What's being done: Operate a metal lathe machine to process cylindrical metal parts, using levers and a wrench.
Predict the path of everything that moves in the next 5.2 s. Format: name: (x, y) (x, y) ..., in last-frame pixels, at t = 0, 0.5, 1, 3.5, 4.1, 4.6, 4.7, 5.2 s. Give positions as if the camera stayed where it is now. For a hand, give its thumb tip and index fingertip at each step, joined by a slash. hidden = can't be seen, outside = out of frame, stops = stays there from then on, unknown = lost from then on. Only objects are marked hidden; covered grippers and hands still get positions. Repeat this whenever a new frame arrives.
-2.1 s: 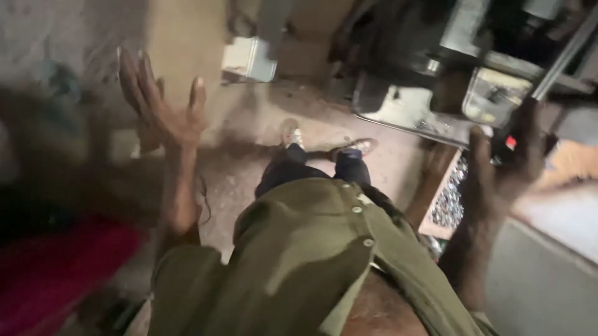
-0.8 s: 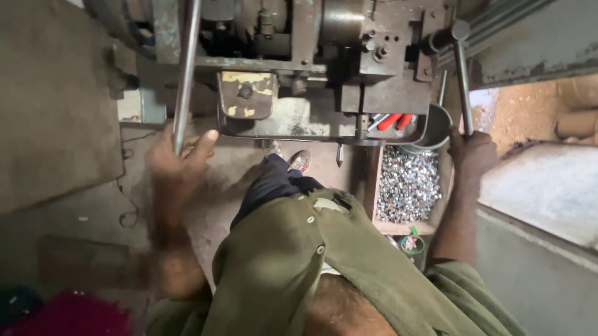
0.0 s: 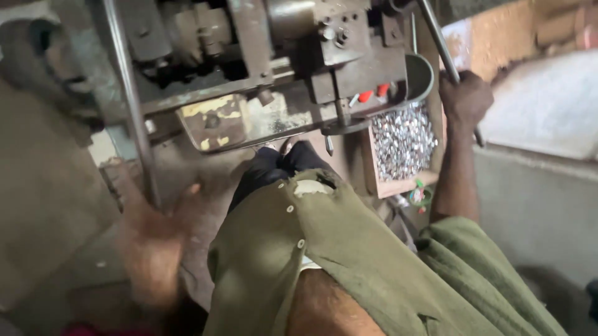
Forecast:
long steel lever with knob end: (127, 84) (196, 14) (162, 37) (104, 68) (163, 32) (145, 83) (136, 86) (117, 57)
steel feed lever with round hub: (449, 65) (470, 69) (467, 28) (443, 33) (445, 30) (453, 55) (452, 61) (454, 50)
left hand: (196, 185)/(133, 166) (203, 152)/(136, 123) (170, 188)/(149, 185) (154, 216)/(98, 224) (194, 152)/(111, 155) (235, 169)/(143, 139) (233, 171)/(142, 139) (206, 165)/(132, 144)
right hand: (444, 73)/(455, 76) (438, 82)/(456, 84) (434, 80)/(458, 76) (422, 61)/(430, 65) (426, 51)/(441, 56) (431, 52)/(462, 36) (423, 62)/(465, 47) (445, 81)/(453, 95)

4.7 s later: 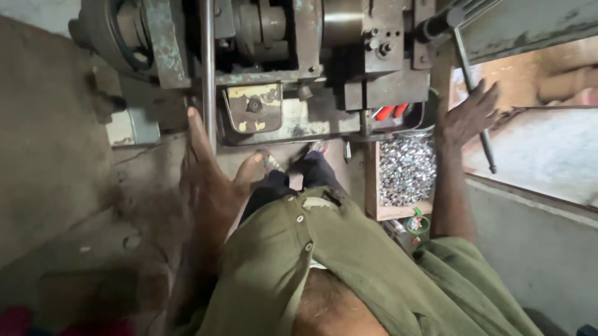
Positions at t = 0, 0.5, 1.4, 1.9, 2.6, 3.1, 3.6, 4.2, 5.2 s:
long steel lever with knob end: (207, 61) (212, 39) (177, 78) (183, 78) (179, 82) (178, 75) (196, 74) (208, 105) (208, 105)
steel feed lever with round hub: (473, 93) (474, 85) (497, 73) (468, 87) (473, 91) (473, 91) (464, 70) (471, 61) (474, 50)
left hand: (262, 158)/(191, 112) (241, 147)/(182, 115) (217, 166)/(205, 158) (224, 162)/(217, 158) (220, 164)/(213, 157) (216, 160)/(209, 155) (251, 153)/(209, 146) (574, 283)/(576, 270) (556, 281)/(563, 266)
right hand: (444, 91)/(485, 83) (461, 112)/(467, 126) (489, 85)/(503, 90) (473, 115)/(478, 123) (563, 86)/(533, 82) (542, 96)/(491, 97) (452, 71)/(452, 89) (460, 69)/(462, 81) (456, 60)/(458, 71)

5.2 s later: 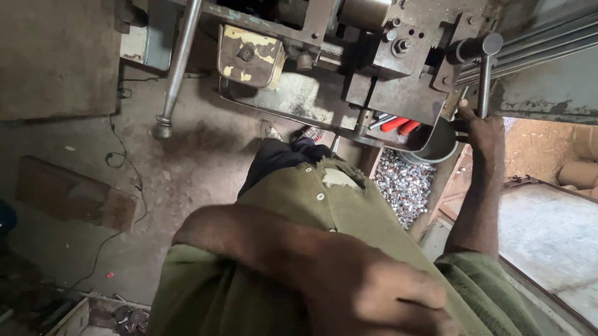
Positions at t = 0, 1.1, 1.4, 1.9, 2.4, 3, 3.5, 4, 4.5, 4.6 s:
long steel lever with knob end: (183, 51) (183, 51) (183, 51) (183, 51) (183, 51) (183, 51) (197, 23) (221, 20) (214, 22) (214, 23)
steel feed lever with round hub: (484, 101) (479, 101) (480, 100) (480, 102) (478, 102) (481, 98) (483, 109) (478, 115) stops
left hand: outside/(422, 325) (223, 170)/(223, 160) (211, 164)/(213, 152) (187, 176)/(193, 158) (164, 180)/(172, 158) (98, 115)/(94, 90) (178, 86)/(158, 69) (227, 105)/(194, 84) (219, 106)/(188, 85) (218, 106)/(188, 86)
right hand: (461, 104)/(462, 117) (457, 106)/(454, 114) (457, 103)/(453, 115) (458, 104)/(454, 113) (457, 103)/(453, 113) (459, 102)/(454, 113) (462, 113)/(457, 118) (457, 118)/(459, 128) stops

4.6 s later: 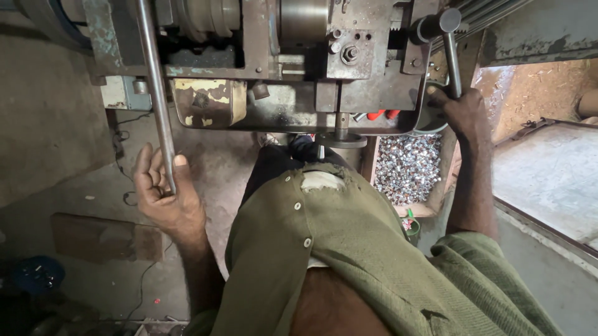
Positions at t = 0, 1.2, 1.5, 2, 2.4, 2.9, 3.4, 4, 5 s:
long steel lever with knob end: (155, 79) (90, 72) (102, 73) (109, 70) (110, 82) (109, 88) (111, 94) (113, 95) (101, 90)
steel feed lever with round hub: (455, 82) (451, 86) (453, 92) (465, 120) stops
round metal handwheel: (341, 141) (341, 141) (341, 141) (341, 141) (354, 156) (354, 161) (353, 160) stops
left hand: (181, 159)/(149, 148) (14, 172)/(6, 151) (13, 194)/(51, 184) (2, 213)/(35, 192) (9, 234)/(17, 202) outside/(21, 197) (15, 226)/(5, 208) (3, 218)/(32, 205) (1, 217)/(24, 197)
right hand: (433, 92)/(442, 98) (427, 95)/(437, 95) (433, 94)/(462, 76) (386, 178)/(382, 188) (334, 175)/(339, 157) (339, 173)/(328, 164) (367, 181)/(362, 185) (361, 184)/(356, 187) (341, 179)/(330, 181)

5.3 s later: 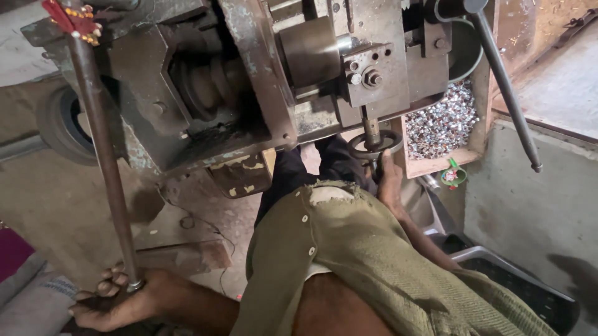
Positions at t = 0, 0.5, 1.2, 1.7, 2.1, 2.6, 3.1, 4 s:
left hand: (71, 313)/(82, 291) (73, 316)/(79, 287) (72, 313)/(81, 289) (72, 311)/(80, 290) (74, 311)/(84, 290) (75, 311)/(86, 292) (81, 319)/(78, 297) (78, 327)/(75, 291)
right hand: (390, 152)/(369, 169) (399, 150)/(381, 155) (417, 143)/(389, 157) (421, 138)/(401, 163) (420, 134)/(404, 160) (423, 132)/(402, 155) (426, 129)/(394, 144) (419, 129)/(384, 135)

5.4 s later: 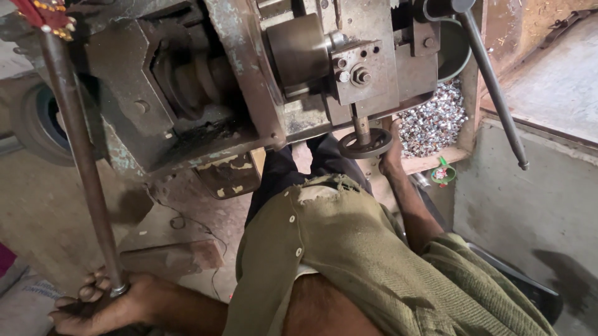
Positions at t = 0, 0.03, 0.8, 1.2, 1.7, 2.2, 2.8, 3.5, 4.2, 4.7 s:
long steel lever with knob end: (82, 159) (82, 158) (82, 156) (85, 156) (95, 153) (78, 157) (76, 157) (75, 155) stops
round metal handwheel: (365, 144) (366, 144) (363, 138) (364, 137) (360, 135) (359, 135) (357, 135) (362, 137) stops
left hand: (55, 319)/(61, 295) (55, 319)/(61, 294) (53, 321)/(61, 298) (91, 285)/(58, 308) (80, 307)/(81, 286) (48, 322)/(59, 296) (45, 316)/(57, 294) (51, 312)/(72, 297) (51, 306)/(68, 291) (48, 308)/(65, 296)
right hand: (399, 123)/(375, 133) (398, 123)/(375, 133) (361, 138)/(360, 135) (358, 142)/(361, 134) (366, 142)/(362, 136) (374, 147)/(369, 146) (398, 126)/(371, 131) (405, 118)/(383, 142) (407, 117)/(370, 129) (400, 116)/(372, 130)

